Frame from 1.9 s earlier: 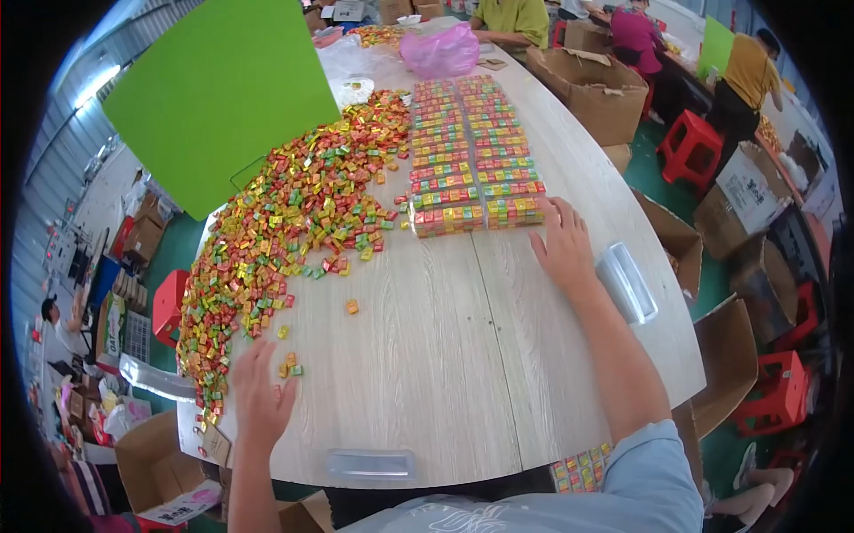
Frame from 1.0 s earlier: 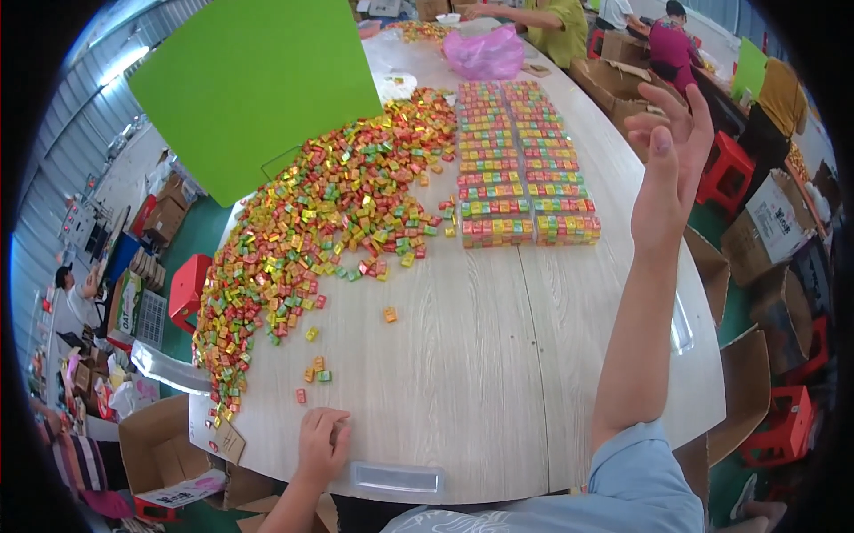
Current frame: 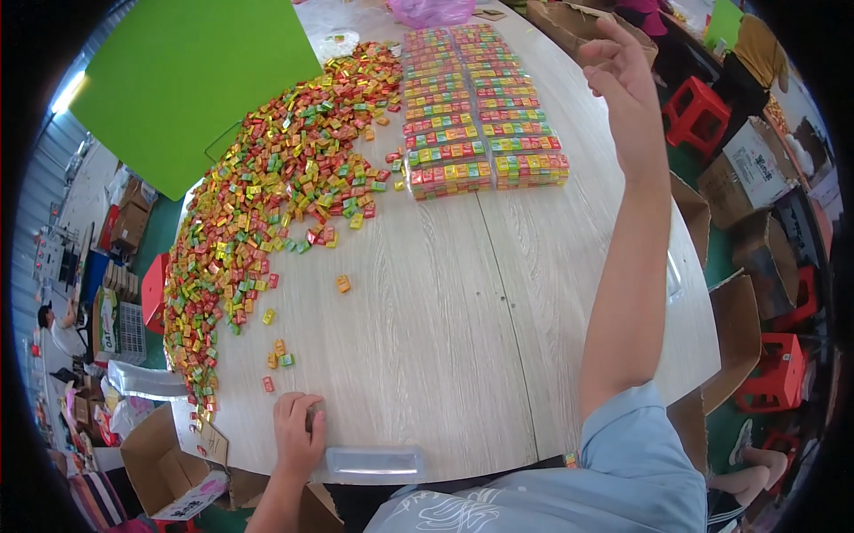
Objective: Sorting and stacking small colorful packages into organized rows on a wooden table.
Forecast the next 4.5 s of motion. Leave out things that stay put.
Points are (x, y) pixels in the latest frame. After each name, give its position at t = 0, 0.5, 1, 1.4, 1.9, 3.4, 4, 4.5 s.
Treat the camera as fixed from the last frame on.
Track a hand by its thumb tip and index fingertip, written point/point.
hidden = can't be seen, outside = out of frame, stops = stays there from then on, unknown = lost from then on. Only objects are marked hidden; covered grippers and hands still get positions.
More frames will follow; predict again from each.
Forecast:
pink wrapped candy: (268, 385) (268, 385) (268, 385) (268, 385) (268, 385) hidden (288, 392) (286, 392)
green wrapped candy: (287, 360) (287, 360) (287, 360) (287, 360) (287, 360) (287, 360) (299, 384) (298, 389)
orange wrapped candy: (343, 284) (343, 284) (343, 284) (343, 284) (343, 284) (291, 371) (298, 382) (296, 390)
left hand: (320, 417)/(316, 402) (315, 415)/(315, 400) (314, 412)/(315, 399) (315, 416)/(313, 402) (319, 413)/(317, 399) (307, 396)/(292, 373) (306, 396)/(298, 382) (306, 393)/(292, 378)
right hand: (591, 60)/(596, 23) (582, 72)/(584, 28) (569, 91)/(565, 61) (579, 82)/(576, 42) (590, 62)/(592, 24) (323, 360)/(306, 354) (322, 375)/(307, 369) (323, 385)/(308, 378)

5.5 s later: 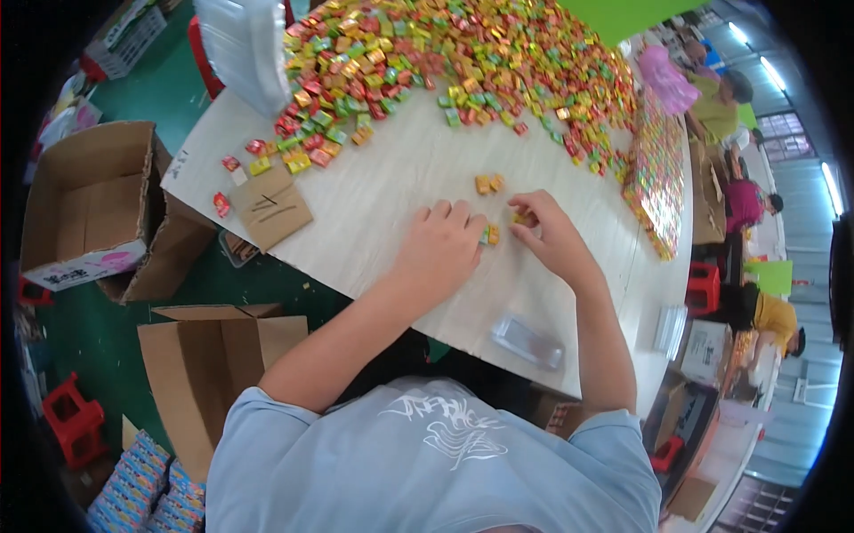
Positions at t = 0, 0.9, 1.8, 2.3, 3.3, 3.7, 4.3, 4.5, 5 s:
pink wrapped candy: hidden (491, 237) (530, 216) (548, 211) (558, 206) stops
green wrapped candy: (483, 236) (498, 236) (527, 221) (540, 214) (548, 207) stops
orange wrapped candy: (492, 235) (509, 239) hidden hidden hidden hidden (574, 213) stops
yellow wrapped candy: (522, 217) hidden hidden hidden hidden hidden (579, 219) stops
left hand: (473, 250)/(478, 224) (474, 259)/(490, 223) (481, 168)/(500, 136) (478, 135)/(480, 111) (494, 137)/(498, 115) (498, 142)/(503, 123) (498, 144)/(507, 125) (500, 138)/(510, 117) (504, 143)/(509, 123)
right hand: (515, 225)/(513, 203) (499, 253)/(500, 223) (526, 225)/(532, 215) (540, 221)/(548, 208) (551, 214)/(556, 203) (554, 216)/(562, 201) (566, 233)/(572, 196) stops

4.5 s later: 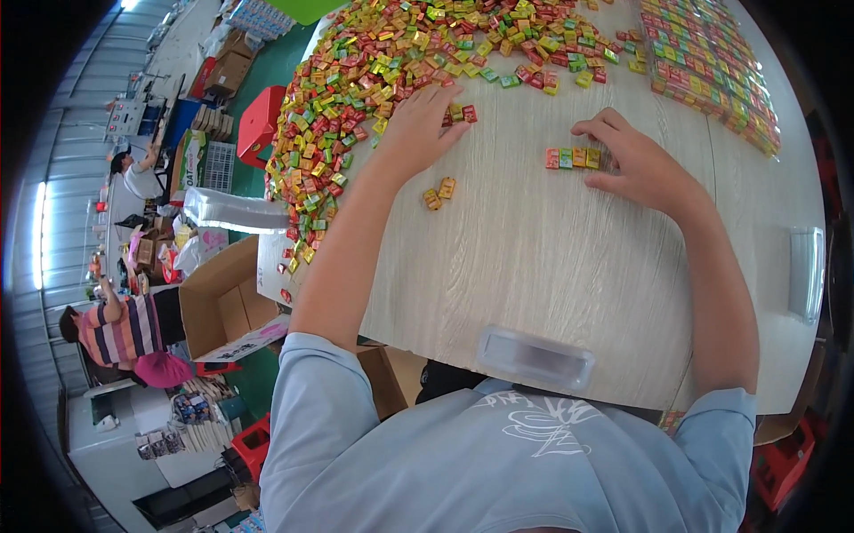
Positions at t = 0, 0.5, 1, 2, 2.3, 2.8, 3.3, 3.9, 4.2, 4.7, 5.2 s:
yellow wrapped candy: (592, 159) (592, 159) (592, 159) hidden hidden (591, 159) (592, 159) (564, 156) (603, 144) (594, 161) (581, 161)
red wrapped candy: (470, 113) (472, 114) (483, 125) stops
orange wrapped candy: (456, 113) (459, 115) (470, 124) (469, 134) stops
yellow wrapped candy: hidden hidden hidden (418, 138) (431, 136) (566, 153) (577, 156) (543, 150) (555, 152) (549, 154) (517, 153)
left hand: (463, 122)/(461, 94) (469, 124)/(464, 100) (477, 136)/(470, 117) (428, 150)/(418, 130) (445, 150)/(432, 129) (569, 167)/(567, 144) (578, 174)/(575, 148) (546, 167)/(540, 142) (559, 168)/(557, 143) (552, 171)/(553, 146) (518, 167)/(520, 144)
right hand: (596, 182)/(579, 132) (594, 181)/(579, 135) (591, 180)/(578, 137) (489, 143)/(485, 119) (507, 134)/(498, 108) (597, 173)/(594, 146) (600, 173)/(597, 148) (571, 169)/(570, 146) (605, 162)/(604, 137) (601, 175)/(599, 152) (587, 174)/(585, 150)

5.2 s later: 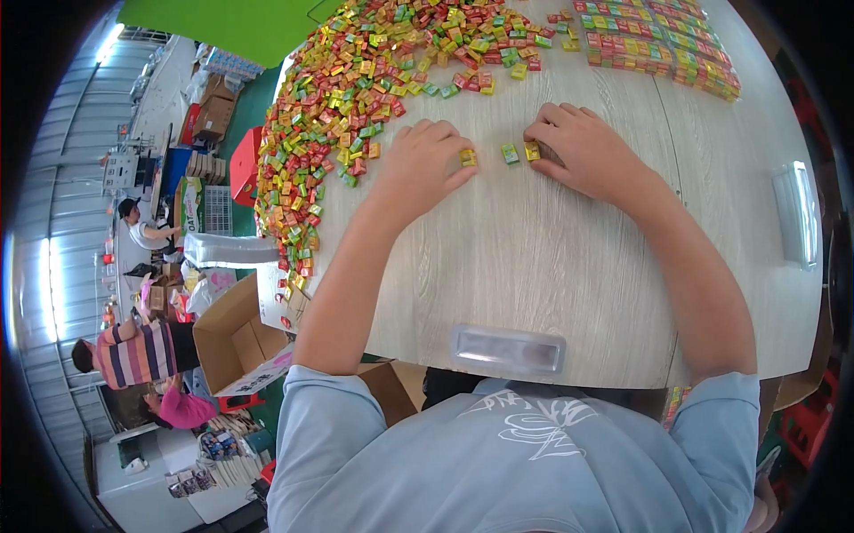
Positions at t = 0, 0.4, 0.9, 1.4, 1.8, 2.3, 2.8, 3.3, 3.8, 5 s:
pink wrapped candy: hidden hidden (469, 160) (469, 160) (471, 160) (494, 212) (505, 259) (504, 287) (514, 341) (516, 345)
green wrapped candy: (510, 155) (510, 155) (510, 153) (501, 149) (503, 187) (504, 238) (503, 291) (489, 328) (507, 372) hidden
yellow wrapped candy: (531, 152) (529, 153) (523, 152) hidden hidden hidden (559, 257) (562, 281) hidden hidden
red wrapped candy: (431, 141) (431, 141) (431, 141) (431, 142) (457, 162) (482, 214) (494, 258) (492, 285) (501, 337) (503, 342)
orange wrapped candy: (418, 151) (418, 151) (418, 151) (421, 152) (446, 167) (466, 209) (486, 256) hidden hidden (499, 336)
yellow wrapped candy: (468, 157) (492, 155) (495, 156) (500, 151) (498, 155) (518, 201) (530, 249) (533, 276) (540, 334) (541, 341)
left hand: (472, 171)/(470, 148) (495, 173)/(492, 146) (420, 167)/(403, 133) (435, 163)/(433, 132) (454, 176)/(459, 153) (488, 227)/(491, 195) (500, 265)/(505, 228) (506, 289)/(512, 266) (504, 362)/(500, 329) (503, 358)/(503, 314)
right hand: (541, 163)/(534, 140) (538, 164)/(533, 142) (528, 167)/(511, 133) (527, 182)/(503, 158) (524, 182)/(506, 162) (537, 233)/(519, 209) (559, 276)/(551, 237) (550, 296)/(541, 266) (558, 363)/(556, 336) (549, 357)/(548, 344)

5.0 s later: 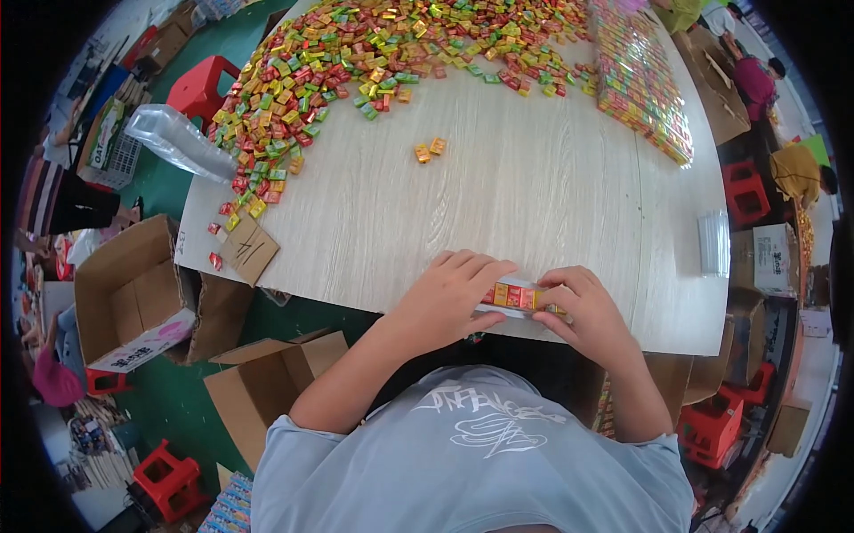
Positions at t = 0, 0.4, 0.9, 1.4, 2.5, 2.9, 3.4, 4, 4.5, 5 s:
pink wrapped candy: (528, 298) (555, 273) hidden hidden hidden hidden hidden hidden (638, 210) (638, 210)
orange wrapped candy: (422, 153) (422, 153) (407, 162) (346, 175) hidden hidden hidden (335, 199) (335, 193) (338, 191)
red wrapped candy: (515, 296) (542, 273) hidden hidden hidden hidden hidden hidden hidden hidden
orange wrapped candy: (502, 294) (531, 271) hidden hidden hidden hidden hidden hidden hidden hidden
green wrapped candy: (368, 111) (368, 111) (368, 111) (368, 113) (358, 172) (348, 175) stops
yellow wrapped candy: hidden hidden hidden hidden hidden hidden hidden (383, 117) (384, 160) (384, 160)
clear plastic tray: (523, 298) (555, 273) (632, 204) stops
left hand: (496, 320)/(511, 272) (491, 310)/(499, 248) (428, 223)/(424, 179) (375, 223)/(367, 190) (374, 209)/(358, 171) (365, 200)/(342, 162) (354, 199)/(333, 171) (346, 208)/(334, 169) (347, 202)/(334, 170) (349, 200)/(337, 170)
right hand: (539, 320)/(543, 306) (578, 295)/(583, 282) (631, 200)/(634, 190) (401, 115)/(390, 104) (389, 165)/(376, 158) (396, 162)/(385, 155) (380, 152)/(367, 144) (402, 121)/(393, 110) (406, 153)/(408, 144) (399, 147)/(392, 134)

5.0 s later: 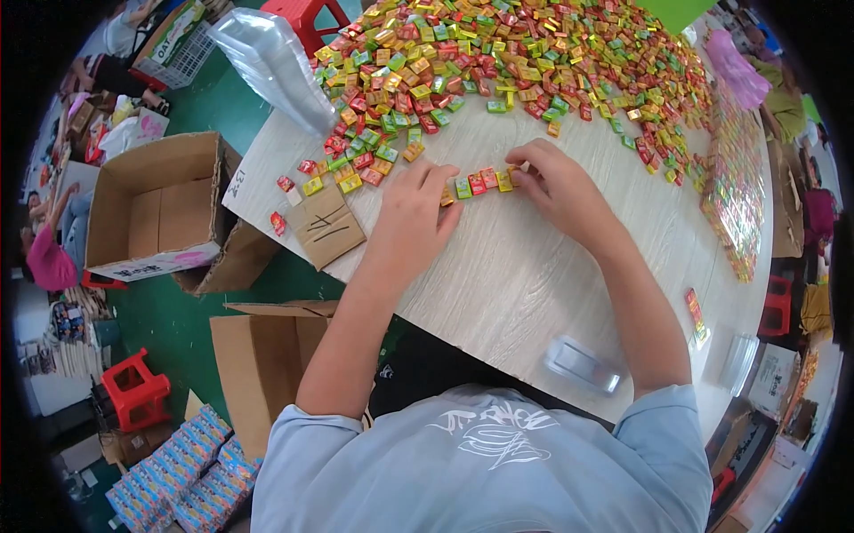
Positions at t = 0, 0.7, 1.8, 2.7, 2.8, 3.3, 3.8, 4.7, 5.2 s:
orange wrapped candy: (447, 195) (447, 193) hidden hidden hidden (557, 359) (553, 365) (553, 374) (663, 310)
green wrapped candy: (463, 188) (463, 185) hidden hidden (570, 359) (571, 367) (568, 373) (571, 381) (674, 323)
red wrapped candy: (476, 184) (480, 183) (608, 383) (598, 379) (601, 379) (612, 387) (608, 390) (599, 391) (686, 334)
pink wrapped candy: (490, 179) (490, 177) (597, 370) (591, 374) (593, 375) (599, 383) (598, 386) (597, 392) (684, 337)
yellow wrapped candy: (504, 180) (502, 177) (591, 359) (585, 370) (586, 371) (582, 378) (584, 382) (593, 392) (683, 341)
clear plastic tray: (583, 365) (583, 365) (583, 365) (583, 365) (583, 365) (582, 378) (582, 381) (584, 388) (677, 334)
left hand: (454, 207)/(454, 172) (458, 203)/(458, 166) (559, 360)/(584, 345) (537, 367)/(576, 341) (536, 366)/(575, 339) (537, 368)/(576, 334) (538, 384)/(574, 342) (546, 394)/(585, 357) (544, 391)/(578, 353)
right hand: (523, 173)/(521, 155) (534, 187)/(530, 167) (594, 376)/(607, 353) (578, 393)/(595, 376) (577, 392)/(595, 376) (579, 396)/(597, 381) (577, 403)/(592, 388) (581, 412)/(595, 389) (676, 353)/(686, 346)

